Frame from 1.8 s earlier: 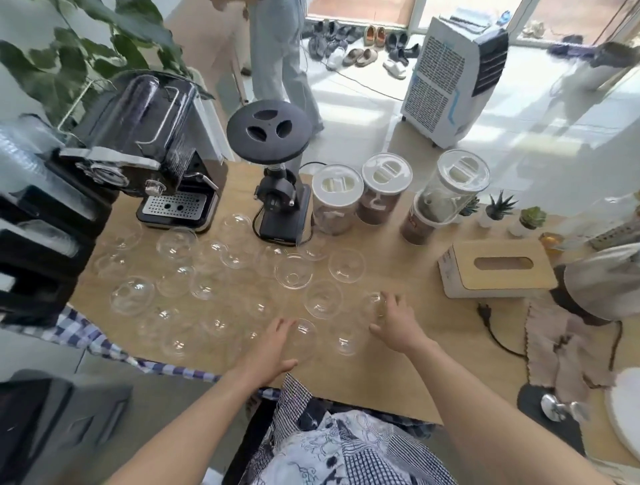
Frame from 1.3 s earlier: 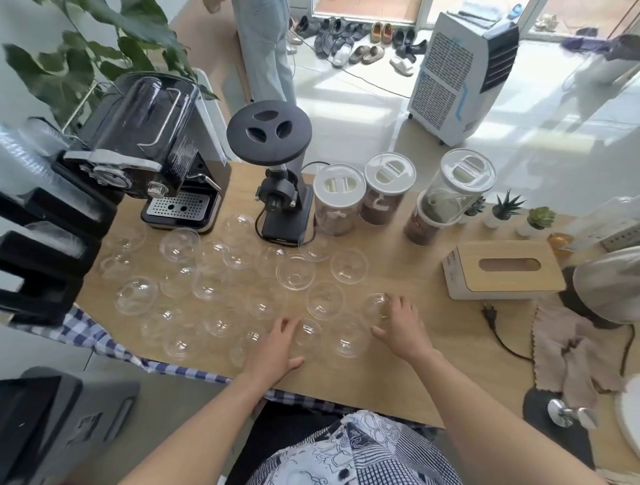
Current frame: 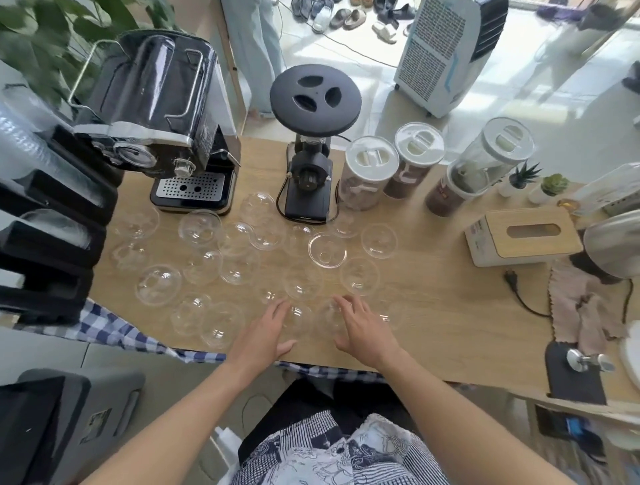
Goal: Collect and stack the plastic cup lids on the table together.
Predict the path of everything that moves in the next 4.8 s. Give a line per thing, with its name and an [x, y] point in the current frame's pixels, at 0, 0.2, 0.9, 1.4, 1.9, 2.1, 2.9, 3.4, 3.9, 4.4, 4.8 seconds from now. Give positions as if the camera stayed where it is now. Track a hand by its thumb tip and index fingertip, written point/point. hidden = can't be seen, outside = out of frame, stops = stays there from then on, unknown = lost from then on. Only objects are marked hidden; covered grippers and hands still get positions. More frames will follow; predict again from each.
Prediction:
clear plastic dome lid: [294, 320] [291, 316] [332, 321] [331, 319] hidden hidden hidden hidden hidden hidden hidden
clear plastic dome lid: [383, 314] [383, 314] [396, 316] [369, 283] [333, 311] [328, 307] hidden hidden hidden hidden hidden
clear plastic dome lid: [268, 290] [268, 290] [268, 290] [268, 290] [251, 295] [259, 279] [328, 304] [330, 304] [330, 304] hidden hidden
clear plastic dome lid: [303, 283] [303, 283] [303, 283] [303, 283] [303, 283] [303, 283] [303, 283] [291, 275] [287, 266] [317, 280] [324, 300]
clear plastic dome lid: [359, 276] [359, 276] [359, 276] [359, 276] [359, 276] [359, 276] [359, 276] [362, 276] [362, 269] [333, 295] hidden
left hand: [297, 337]/[289, 298] [295, 337]/[285, 295] [332, 339]/[332, 297] [286, 313]/[272, 294] [263, 302]/[261, 300] [253, 286]/[254, 284] [304, 301]/[307, 302] [284, 303]/[287, 284] [277, 279]/[279, 277] [293, 288]/[298, 287] [300, 292]/[305, 287]
right hand: [338, 337]/[337, 294] [336, 328]/[346, 295] [386, 325]/[387, 323] [387, 301]/[377, 308] [351, 318]/[344, 328] [345, 318]/[341, 326] [365, 306]/[368, 306] [365, 295]/[366, 286] [374, 280]/[371, 282] [356, 299]/[345, 306] [346, 308]/[349, 309]

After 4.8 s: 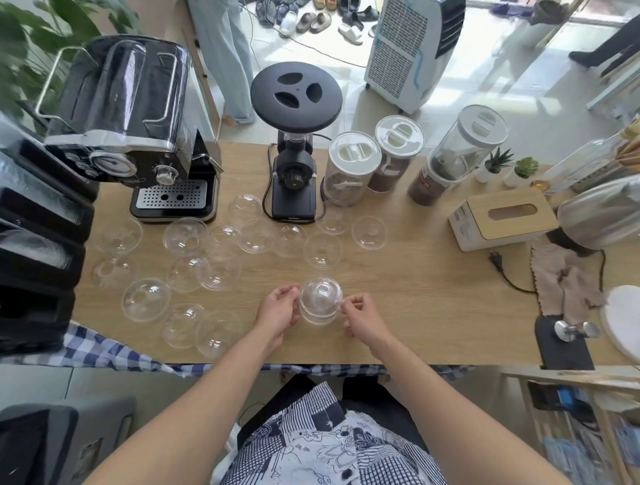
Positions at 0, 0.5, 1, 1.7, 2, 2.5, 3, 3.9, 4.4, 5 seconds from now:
clear plastic dome lid: [320, 304] [321, 301] [320, 297] [317, 297] [317, 297] [317, 297] [317, 297] [313, 295] [316, 295] [343, 293]
clear plastic dome lid: [369, 232] [369, 232] [369, 232] [369, 232] [374, 239] [369, 247] [323, 285] hidden hidden hidden
clear plastic dome lid: [220, 335] [220, 335] [220, 335] [220, 334] [220, 333] [267, 277] [306, 285] [313, 294] [315, 293] [341, 289]
left hand: [295, 291]/[299, 287] [305, 288]/[303, 282] [306, 292]/[303, 280] [254, 315]/[234, 315] [244, 335]/[235, 328] [250, 284]/[256, 279] [285, 291]/[294, 285] [287, 290]/[292, 285] [292, 289]/[297, 284] [309, 282]/[310, 283]
right hand: [342, 303]/[345, 304] [337, 301]/[338, 286] [330, 294]/[334, 283] [357, 264]/[360, 251] [361, 266]/[366, 258] [382, 247]/[380, 241] [346, 285]/[341, 279] [337, 282]/[339, 289] [333, 278]/[338, 288] [362, 263]/[367, 269]

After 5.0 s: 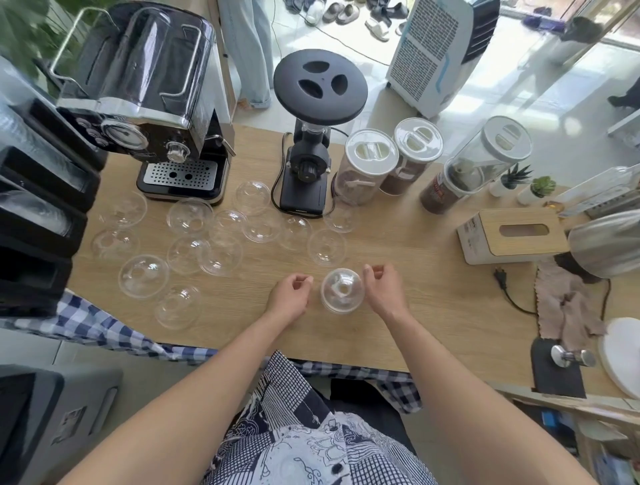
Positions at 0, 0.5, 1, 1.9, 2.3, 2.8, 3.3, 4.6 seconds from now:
clear plastic dome lid: [342, 290] [342, 290] [342, 290] [342, 290] [341, 288] [340, 287] [360, 281] [359, 280]
clear plastic dome lid: [327, 247] [327, 247] [328, 244] [349, 285] hidden hidden hidden hidden
clear plastic dome lid: [178, 307] [179, 304] [198, 297] [336, 285] [341, 286] [343, 286] [364, 279] hidden
clear plastic dome lid: [341, 218] [341, 218] [341, 218] [341, 218] [341, 218] [341, 218] [341, 218] [318, 218]
clear plastic dome lid: [220, 256] [220, 256] [220, 256] [220, 256] [220, 256] [220, 256] [220, 256] [255, 257]
left hand: [310, 278]/[311, 279] [206, 309]/[175, 301] [219, 312]/[186, 292] [347, 301]/[334, 264] [346, 306]/[341, 269] [348, 304]/[338, 262] [371, 293]/[352, 248] [231, 257]/[238, 253]
right hand: [366, 264]/[370, 271] [314, 264]/[322, 255] [325, 249]/[324, 253] [370, 289]/[363, 301] [364, 291]/[363, 298] [361, 275]/[358, 275] [383, 255]/[388, 251] [328, 227]/[324, 236]

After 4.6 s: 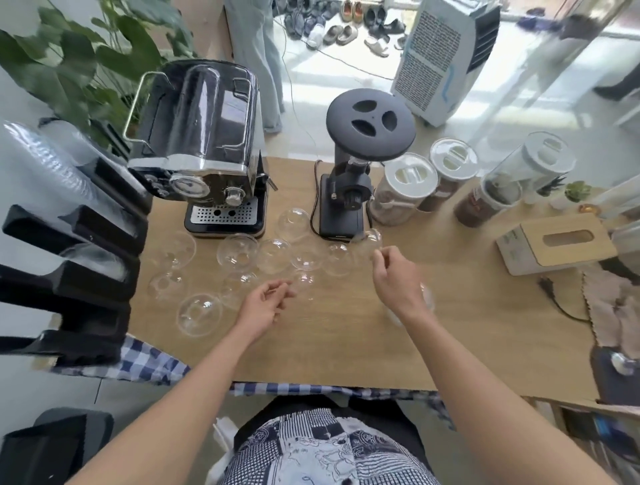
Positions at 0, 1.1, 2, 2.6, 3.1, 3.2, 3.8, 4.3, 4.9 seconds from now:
clear plastic dome lid: [367, 245] [333, 302] [330, 304] [324, 308] hidden hidden hidden hidden hidden
clear plastic dome lid: [299, 285] [335, 308] [332, 308] hidden hidden hidden hidden hidden hidden
clear plastic dome lid: [199, 314] [202, 311] [243, 300] [311, 305] [309, 305] [308, 308] [308, 308] hidden hidden
clear plastic dome lid: hidden hidden [201, 314] [201, 314] [201, 314] [201, 314] [206, 313] [227, 304] [303, 308]
clear plastic dome lid: [339, 259] [339, 259] [339, 259] [339, 259] [339, 259] [339, 259] [345, 263] [310, 304] hidden
left hand: [284, 289]/[289, 285] [229, 307]/[199, 297] [264, 310]/[245, 280] [321, 310]/[305, 283] [324, 313]/[301, 278] [312, 304]/[291, 278] [227, 322]/[189, 300] [244, 314]/[212, 288] [307, 328]/[288, 283]
right hand: [379, 254]/[374, 263] [350, 306]/[341, 313] [347, 297]/[339, 300] [348, 299]/[341, 308] [343, 284]/[354, 270] [340, 275]/[354, 250] [334, 274]/[357, 252] [305, 323]/[319, 283] [305, 332]/[325, 291]

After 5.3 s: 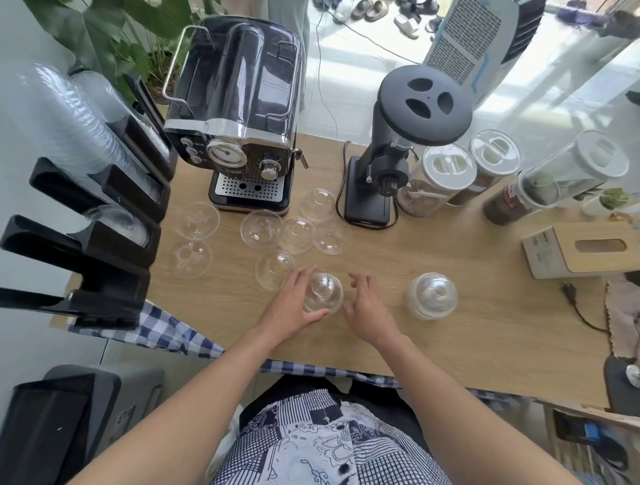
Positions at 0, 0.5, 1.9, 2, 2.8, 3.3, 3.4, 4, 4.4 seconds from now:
clear plastic dome lid: [276, 270] [275, 269] [323, 288] [324, 290] [313, 283] stops
clear plastic dome lid: [330, 237] [330, 242] [325, 291] hidden hidden hidden hidden hidden hidden
clear plastic dome lid: [318, 205] [318, 205] [318, 205] [318, 205] [318, 205] [317, 205] [317, 205] [317, 207] [318, 256]
clear plastic dome lid: [192, 259] [192, 259] [192, 259] [192, 259] [192, 259] [192, 257] [197, 259] [224, 270] [255, 264]
left hand: [331, 311]/[316, 263] [292, 287]/[265, 249] [330, 315]/[311, 266] [327, 317]/[311, 269] [274, 265]/[264, 251] [211, 272]/[172, 249] [214, 272]/[180, 253] [238, 280]/[207, 255] [267, 272]/[241, 247]
right hand: [347, 301]/[350, 276] [344, 260]/[342, 247] [348, 284]/[348, 295] [345, 286]/[350, 296] [337, 260]/[342, 251] [319, 213]/[324, 186] [319, 214]/[325, 185] [307, 220]/[326, 192] [311, 279]/[328, 241]

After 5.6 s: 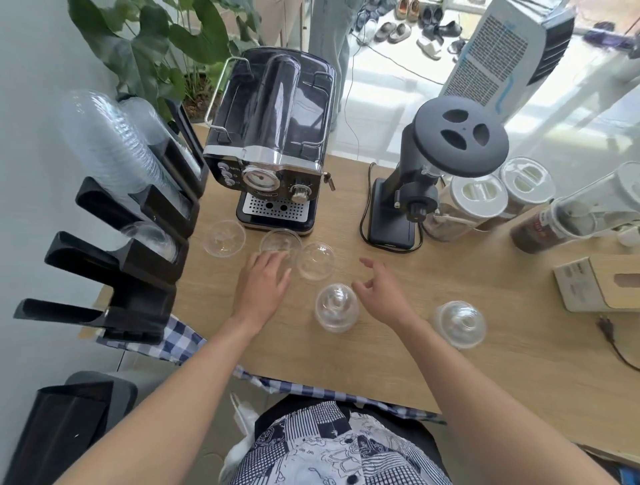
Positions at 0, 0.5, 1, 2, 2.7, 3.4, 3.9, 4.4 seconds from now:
clear plastic dome lid: [316, 261] [315, 259] [313, 257] [335, 304] hidden hidden hidden hidden
clear plastic dome lid: [281, 247] [275, 253] [278, 251] [328, 297] [333, 308] [328, 308] stops
clear plastic dome lid: [224, 238] [224, 238] [224, 238] [224, 238] [224, 238] [224, 238] [222, 249] [242, 258]
left hand: [288, 269]/[286, 252] [282, 275]/[277, 271] [267, 255]/[270, 259] [304, 292]/[313, 289] [314, 287]/[318, 291] [243, 273]/[244, 259] [230, 254]/[232, 252] [227, 256]/[231, 256]
right hand: [357, 282]/[363, 258] [317, 269]/[328, 238] [308, 272]/[325, 239] [325, 327]/[344, 281] [345, 294]/[347, 300] [324, 282]/[331, 267] [295, 281]/[293, 275] [292, 258]/[293, 265]

